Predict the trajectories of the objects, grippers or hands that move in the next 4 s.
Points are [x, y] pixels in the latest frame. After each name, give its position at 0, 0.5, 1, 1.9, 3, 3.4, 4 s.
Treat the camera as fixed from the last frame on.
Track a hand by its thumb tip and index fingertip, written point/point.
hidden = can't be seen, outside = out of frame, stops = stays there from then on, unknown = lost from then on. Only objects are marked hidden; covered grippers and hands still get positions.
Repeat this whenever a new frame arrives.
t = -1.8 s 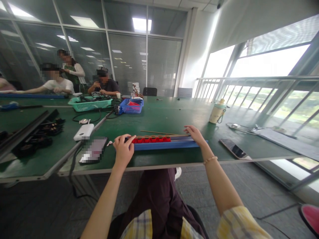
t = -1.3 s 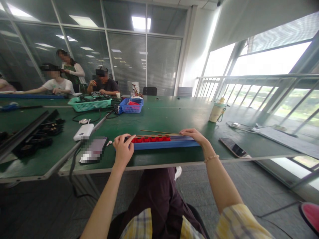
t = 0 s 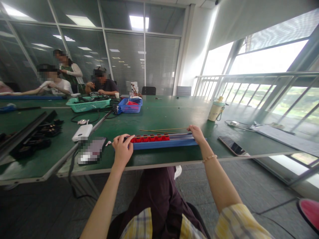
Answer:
right hand: [189, 124]/[188, 130] [186, 126]/[186, 131] [184, 127]/[184, 132] [185, 133]/[181, 134] [186, 129]/[182, 128] [183, 131]/[181, 133] [182, 134]/[181, 136]

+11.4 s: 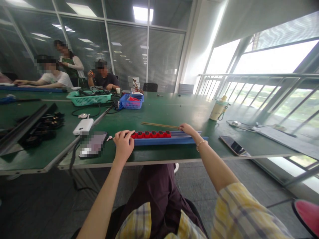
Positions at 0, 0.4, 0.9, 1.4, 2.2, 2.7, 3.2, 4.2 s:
left hand: [130, 137]/[134, 132] [130, 137]/[132, 130] [127, 137]/[126, 128] [126, 137]/[127, 129] [128, 138]/[132, 131] [130, 137]/[134, 132] [132, 138]/[137, 133] [133, 138]/[139, 132]
right hand: [181, 128]/[179, 130] [183, 123]/[180, 124] [190, 131]/[186, 131] [187, 132]/[184, 133] [187, 132]/[183, 133] [187, 132]/[183, 133] [188, 132]/[185, 132] [188, 131]/[185, 131]

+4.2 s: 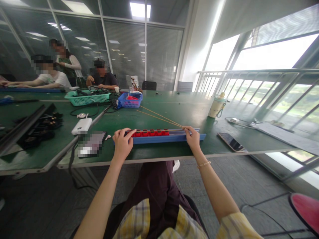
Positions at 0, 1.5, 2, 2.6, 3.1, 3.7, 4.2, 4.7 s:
thin brass rods: [161, 119] [158, 126] [158, 127] [157, 126] [157, 129] stops
left hand: [130, 137]/[136, 131] [128, 136]/[130, 129] [128, 137]/[132, 131] [128, 136]/[129, 128] stops

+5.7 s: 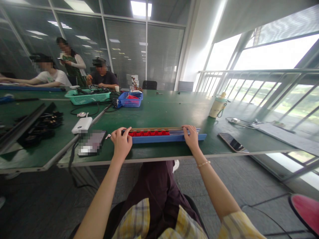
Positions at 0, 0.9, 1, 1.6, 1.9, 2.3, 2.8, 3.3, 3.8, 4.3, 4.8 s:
right hand: [185, 128]/[181, 128] [187, 127]/[185, 127] [188, 127]/[186, 127] [192, 126]/[190, 126] [187, 127]/[186, 127] [190, 127]/[188, 128] [187, 128]/[185, 129] [188, 128]/[186, 129] [187, 128]/[186, 129] [186, 128]/[184, 128] [186, 128]/[184, 127]

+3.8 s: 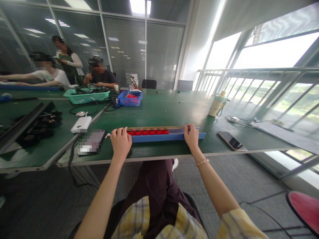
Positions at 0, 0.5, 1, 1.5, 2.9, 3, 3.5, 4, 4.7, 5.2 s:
thin brass rods: [157, 127] [157, 127] [157, 126] [159, 125] [162, 126] [163, 126] [164, 125] [163, 124] [162, 125] [161, 127]

